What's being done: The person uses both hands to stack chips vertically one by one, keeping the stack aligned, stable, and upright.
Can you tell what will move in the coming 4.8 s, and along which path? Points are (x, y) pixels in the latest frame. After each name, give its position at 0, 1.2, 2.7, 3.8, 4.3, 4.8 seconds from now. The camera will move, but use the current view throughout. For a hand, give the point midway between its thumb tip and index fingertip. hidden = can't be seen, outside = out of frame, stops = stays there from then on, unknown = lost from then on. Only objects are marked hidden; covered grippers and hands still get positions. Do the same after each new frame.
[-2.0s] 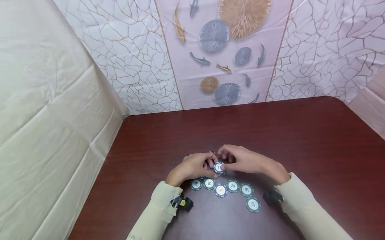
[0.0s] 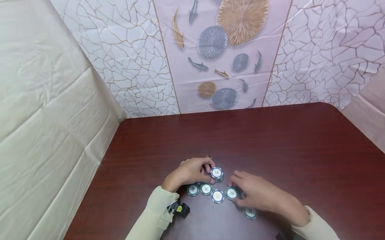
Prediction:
green poker chip: (232, 193) (228, 179) (221, 169) (216, 171) stops
right hand: (234, 194) (231, 181) (224, 169) (222, 174) (219, 157) (233, 171)

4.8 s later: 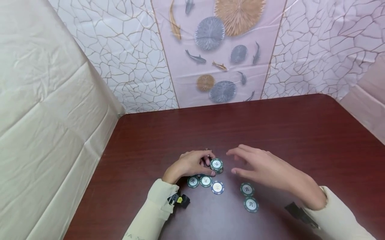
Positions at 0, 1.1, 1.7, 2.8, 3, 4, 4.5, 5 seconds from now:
green poker chip: (247, 189) (247, 189) (245, 188) (231, 163) (225, 161) (217, 163) stops
right hand: (232, 163) (248, 193) (247, 190) (234, 165) (229, 162) (221, 164) stops

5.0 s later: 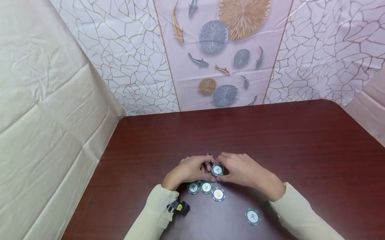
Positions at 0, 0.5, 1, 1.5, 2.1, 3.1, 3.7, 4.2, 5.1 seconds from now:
green poker chip: (252, 217) (252, 217) (252, 217) (252, 217) (252, 217) (247, 203) (231, 179) (223, 166) (218, 168)
right hand: (221, 171) (226, 169) (233, 173) (246, 192) (253, 214) (249, 205) (233, 179) (226, 167) (220, 169)

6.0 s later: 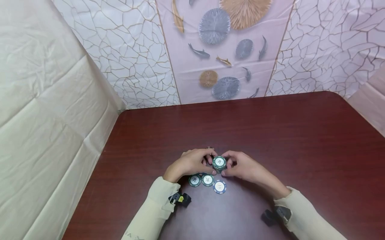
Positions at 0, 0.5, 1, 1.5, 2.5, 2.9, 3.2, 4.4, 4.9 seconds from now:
black poker chip: hidden hidden (210, 152) (210, 152) (208, 152) (208, 150) (211, 151) (219, 161) (219, 162)
left hand: (221, 165) (218, 163) (209, 146) (214, 152) (212, 152) (213, 151) (216, 152) (224, 162) (224, 163)

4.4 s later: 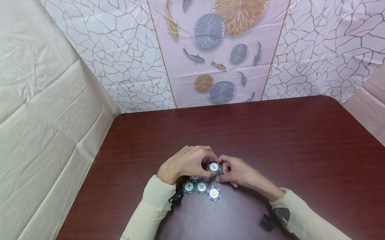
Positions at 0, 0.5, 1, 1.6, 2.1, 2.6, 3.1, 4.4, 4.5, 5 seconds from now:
blue poker chip: (195, 177) (195, 177) (195, 177) (195, 177) (195, 177) (196, 172) (198, 168) (209, 163) (209, 163) (211, 165)
left hand: (219, 167) (219, 168) (217, 160) (202, 163) (201, 173) (202, 172) (202, 170) (213, 162) (213, 162) (216, 164)

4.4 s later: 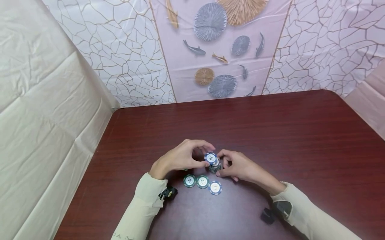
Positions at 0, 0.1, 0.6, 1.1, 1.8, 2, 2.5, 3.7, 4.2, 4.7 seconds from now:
green poker chip: (185, 166) (185, 166) (185, 166) (185, 166) (185, 166) (185, 166) (185, 166) (187, 163) (189, 159) (192, 159)
left hand: (214, 157) (214, 157) (217, 159) (218, 161) (204, 155) (196, 155) (189, 162) (191, 164) (193, 160) (197, 160)

